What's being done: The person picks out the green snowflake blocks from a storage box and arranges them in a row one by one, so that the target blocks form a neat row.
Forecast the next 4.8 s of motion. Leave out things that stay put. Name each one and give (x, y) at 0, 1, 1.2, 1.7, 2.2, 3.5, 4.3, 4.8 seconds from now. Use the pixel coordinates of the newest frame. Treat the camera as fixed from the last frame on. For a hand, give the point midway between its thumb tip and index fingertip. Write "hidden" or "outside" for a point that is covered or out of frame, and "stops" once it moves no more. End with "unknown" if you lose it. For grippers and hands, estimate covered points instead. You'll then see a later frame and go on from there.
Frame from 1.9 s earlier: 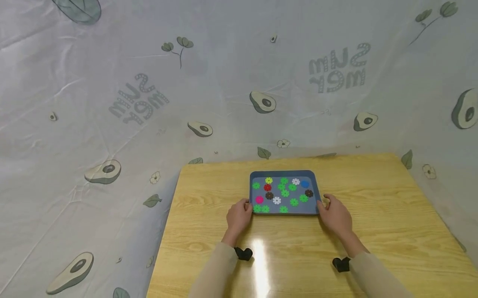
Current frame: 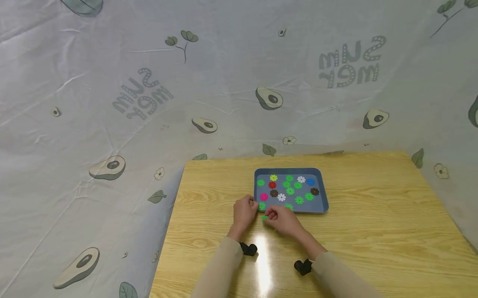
green snowflake block: (265, 219) (263, 225) stops
green snowflake block: (262, 206) (262, 206) (262, 206) (262, 208) (262, 205) (273, 226) stops
right hand: (269, 218) (266, 224) (267, 215) (267, 203) (267, 206) (277, 223) stops

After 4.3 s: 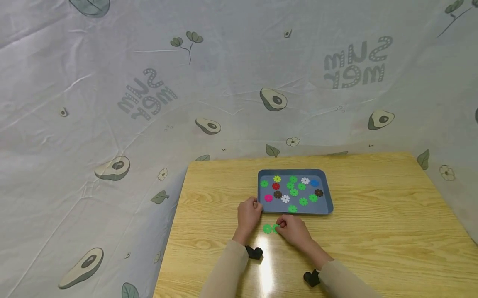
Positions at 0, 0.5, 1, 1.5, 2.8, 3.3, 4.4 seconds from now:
green snowflake block: (293, 209) (293, 209) (293, 209) (293, 209) (293, 210) (292, 210) (287, 229)
right hand: (281, 227) (281, 226) (287, 209) (298, 206) (299, 210) (297, 208) (291, 228)

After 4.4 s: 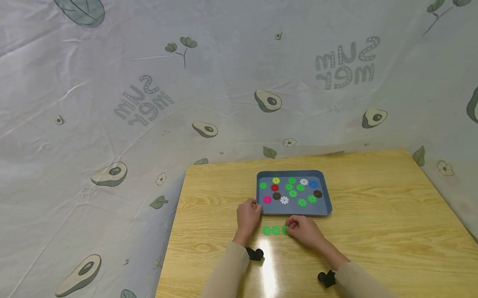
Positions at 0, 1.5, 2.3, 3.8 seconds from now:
right hand: (290, 228) (278, 201) (269, 186) (273, 186)

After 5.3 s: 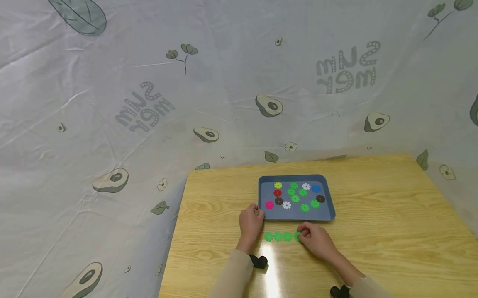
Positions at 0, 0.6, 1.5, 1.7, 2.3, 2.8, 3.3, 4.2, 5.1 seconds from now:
green snowflake block: (305, 208) (305, 208) (305, 208) (305, 208) (305, 207) (303, 209) (306, 232) (305, 235) (305, 237)
right hand: (302, 234) (300, 236) (307, 205) (308, 208) (308, 209) (308, 208) (310, 230) (309, 234) (305, 205)

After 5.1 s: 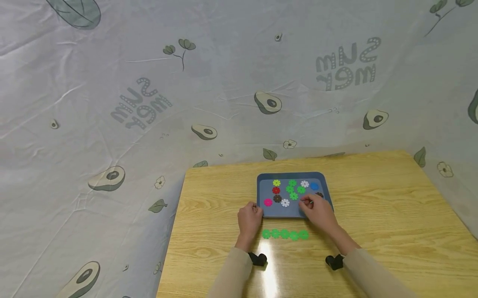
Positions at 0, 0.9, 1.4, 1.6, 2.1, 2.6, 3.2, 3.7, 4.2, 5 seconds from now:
green snowflake block: (294, 196) (294, 195) (294, 196) (295, 197) (302, 214) (313, 229) (312, 231) stops
right hand: (304, 202) (298, 196) (299, 197) (299, 197) (307, 212) (318, 228) (318, 231) (317, 226) (313, 205) (303, 188)

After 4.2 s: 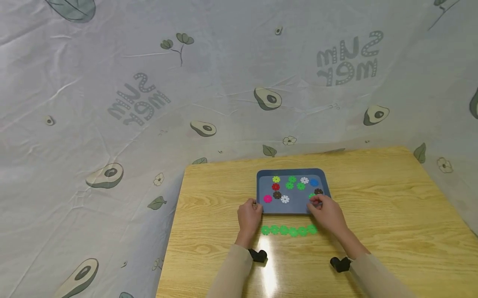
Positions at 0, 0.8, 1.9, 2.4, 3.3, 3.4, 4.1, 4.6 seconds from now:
green snowflake block: (301, 186) (300, 185) (301, 187) (301, 188) (316, 216) (318, 220) (323, 226) (321, 229)
right hand: (313, 202) (303, 185) (304, 186) (303, 187) (319, 212) (322, 216) (325, 226) (324, 223)

